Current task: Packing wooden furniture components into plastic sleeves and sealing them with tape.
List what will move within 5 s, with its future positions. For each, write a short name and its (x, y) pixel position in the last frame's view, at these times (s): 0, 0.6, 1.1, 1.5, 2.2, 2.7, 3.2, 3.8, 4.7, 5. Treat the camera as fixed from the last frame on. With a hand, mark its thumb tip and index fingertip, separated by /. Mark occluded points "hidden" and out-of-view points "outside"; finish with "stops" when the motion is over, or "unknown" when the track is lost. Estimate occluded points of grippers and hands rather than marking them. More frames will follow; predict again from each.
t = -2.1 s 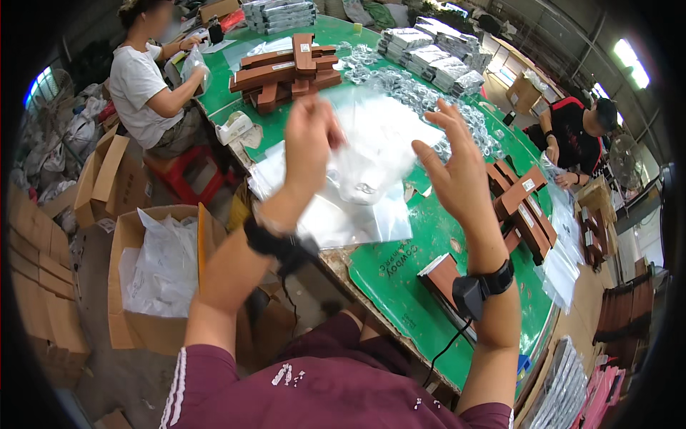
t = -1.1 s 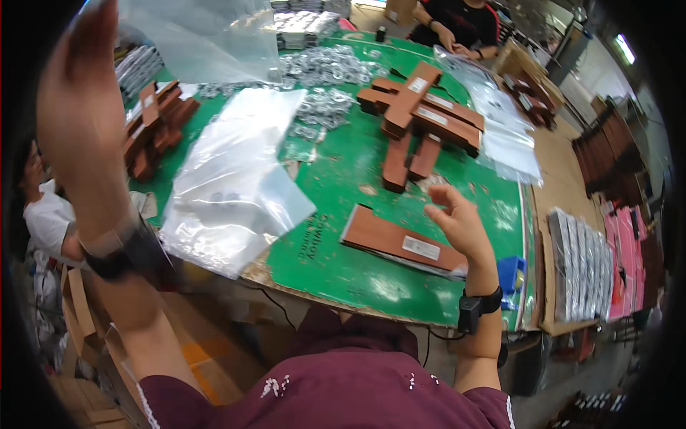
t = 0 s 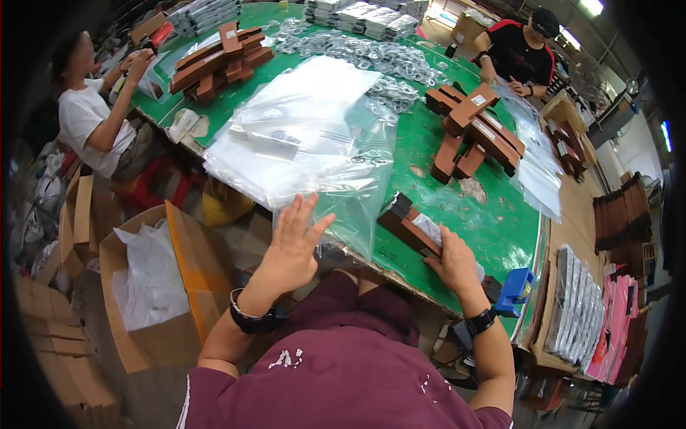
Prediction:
clear plastic sleeve with warning symbols: (348, 182) (348, 181) (382, 164) (391, 185) (400, 194) (382, 201) (424, 204) (393, 200) (382, 217) (378, 208)
brown wooden component bundle with label: (420, 233) (413, 270) (412, 277) (419, 275) (414, 232) (368, 200) (415, 192) (382, 190) (352, 194) (353, 190)
left hand: (305, 247)/(325, 214) (299, 229)/(294, 224) (337, 214)/(334, 209) (400, 257)/(401, 252) (415, 277)/(415, 271) (436, 299)/(434, 291) (421, 324)/(420, 315) (392, 301)/(391, 295) (386, 185)/(389, 168) (363, 170)/(358, 145)
right hand: (428, 261)/(442, 224) (418, 309)/(412, 268) (400, 279)/(393, 257) (412, 266)/(398, 260) (406, 223)/(409, 195) (358, 196)/(369, 167) (410, 188)/(425, 163) (385, 185)/(385, 166) (354, 181)/(363, 161) (368, 157)/(380, 145)

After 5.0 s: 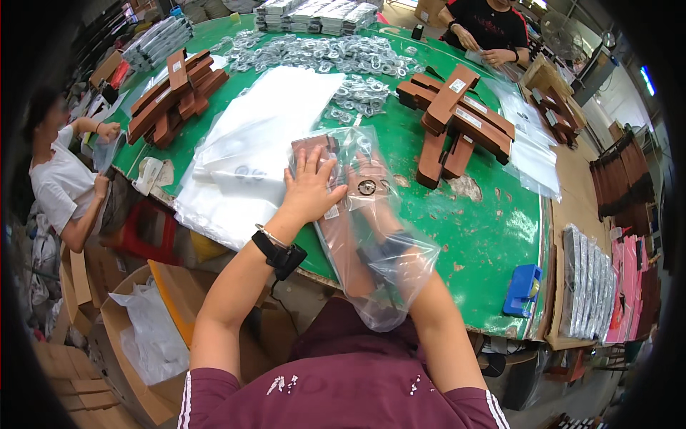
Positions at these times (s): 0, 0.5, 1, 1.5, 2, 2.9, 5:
clear plastic sleeve with warning symbols: (367, 225) (366, 224) (367, 228) (371, 229) (373, 233) (441, 166) (469, 153)
brown wooden component bundle with label: (334, 217) (335, 219) (337, 221) (333, 217) (329, 223) (404, 205) (450, 219)
left hand: (343, 189)/(334, 160) (346, 191)/(337, 158) (346, 187)/(341, 155) (337, 176)/(335, 150) (359, 135)/(340, 123) (317, 104)/(327, 127) (345, 214)/(363, 216)
right hand: (347, 170)/(359, 154) (351, 168)/(356, 160) (347, 183)/(350, 161) (391, 286)/(401, 253) (424, 291)/(440, 275) (588, 121)/(550, 107) (555, 18)/outside

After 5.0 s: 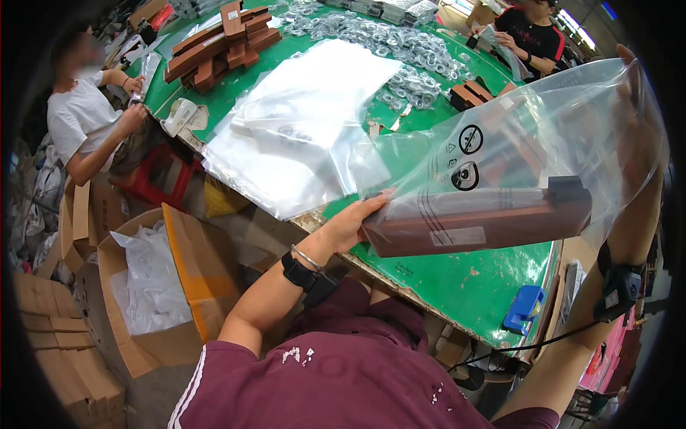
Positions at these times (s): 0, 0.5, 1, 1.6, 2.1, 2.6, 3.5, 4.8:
clear plastic sleeve with warning symbols: (514, 166) (514, 174) (511, 180) (499, 162) (452, 196) (430, 191) (451, 171) (451, 222)
brown wooden component bundle with label: (477, 223) (471, 222) (471, 221) (442, 183) (416, 196) (408, 195) (430, 193) (415, 224)
left hand: (380, 197)/(394, 202) (375, 197)/(389, 200) (373, 195)/(386, 196) (342, 141)/(342, 138) (354, 151)/(352, 142) (347, 138)/(353, 135) (334, 137)/(341, 139) (404, 127)/(391, 140)

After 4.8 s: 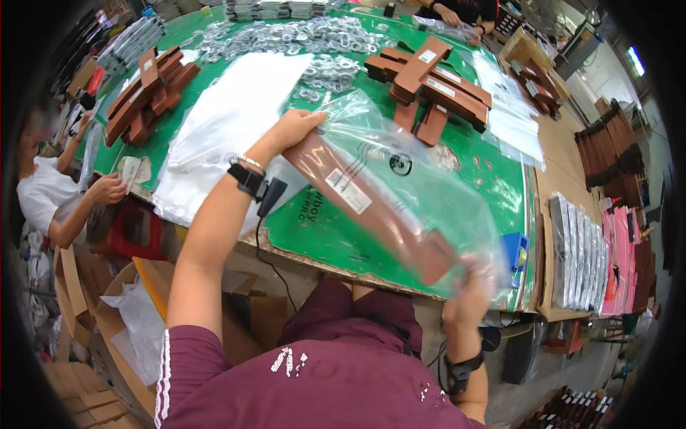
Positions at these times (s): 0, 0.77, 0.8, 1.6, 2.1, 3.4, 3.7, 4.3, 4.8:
clear plastic sleeve with warning symbols: (397, 193) (398, 229) (398, 227) (379, 234) (372, 229) (373, 224) (371, 224) (363, 220) (363, 232)
brown wooden component bundle with label: (367, 206) (359, 199) (357, 198) (341, 208) (339, 206) (342, 207) (341, 201) (342, 198) (330, 202)
left hand: (325, 115)/(319, 131) (365, 285)/(404, 263) (369, 287)/(408, 265) (339, 293)/(372, 302) (353, 291)/(372, 294) (356, 278)/(371, 269) (359, 277)/(370, 272) (363, 285)/(374, 277) (336, 291)/(353, 296)
right hand: (472, 263)/(473, 254) (430, 324)/(420, 321) (431, 325)/(421, 323) (464, 279)/(458, 258) (437, 298)/(428, 276) (426, 283)/(418, 265) (402, 297)/(400, 288) (394, 302)/(389, 290) (404, 294)/(401, 284)

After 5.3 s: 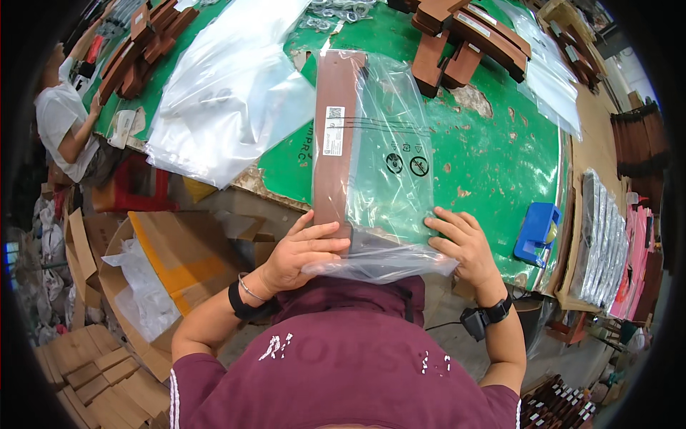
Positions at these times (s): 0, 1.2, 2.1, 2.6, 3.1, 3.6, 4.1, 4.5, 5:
clear plastic sleeve with warning symbols: (375, 166) (373, 159) (369, 150) (372, 148) (353, 147) (348, 138) (353, 164) (335, 170) (326, 159)
brown wooden component bundle with label: (334, 145) (333, 138) (336, 131) (339, 131) (325, 132) (315, 122) (339, 137) (330, 144) (334, 145)
left hand: (331, 269)/(337, 266) (309, 213)/(315, 216) (297, 195)/(295, 203) (366, 244)/(369, 214) (321, 223)/(326, 206) (308, 210)/(308, 190) (291, 210)/(294, 200) (276, 214)/(274, 209) (261, 211)/(257, 194)
right hand: (436, 248)/(439, 243) (424, 260)/(438, 214) (413, 212)/(422, 220) (420, 200)/(425, 196) (401, 176)/(409, 169) (404, 98)/(410, 109) (453, 108)/(436, 97) (434, 144)/(449, 120) (434, 98)/(426, 98)

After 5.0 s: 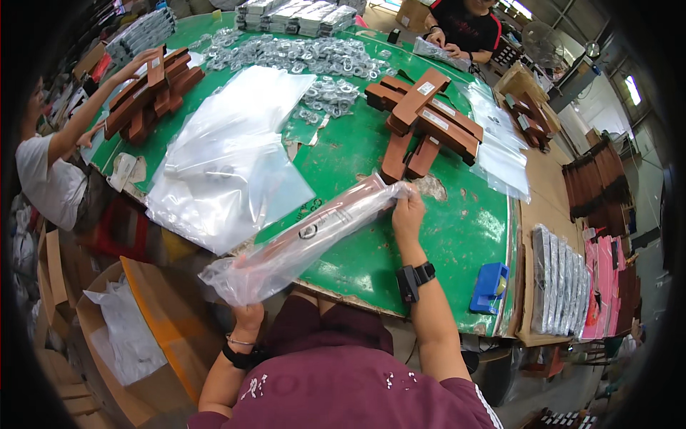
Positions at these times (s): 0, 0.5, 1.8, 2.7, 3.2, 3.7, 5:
clear plastic sleeve with warning symbols: (309, 238) (306, 233) (324, 231) (318, 235) (324, 235) stops
left hand: (252, 278)/(249, 263) (243, 273)/(251, 267) (269, 267)/(260, 246) (276, 280)/(258, 263) (287, 282)/(281, 268) (285, 290)/(270, 270) (284, 291)/(265, 269)
right hand: (397, 187)/(391, 187) (393, 173)/(389, 178) (277, 282)/(275, 269) (257, 251)/(266, 245) (248, 254)/(255, 248) (247, 232)/(257, 231) (241, 239)/(252, 233)

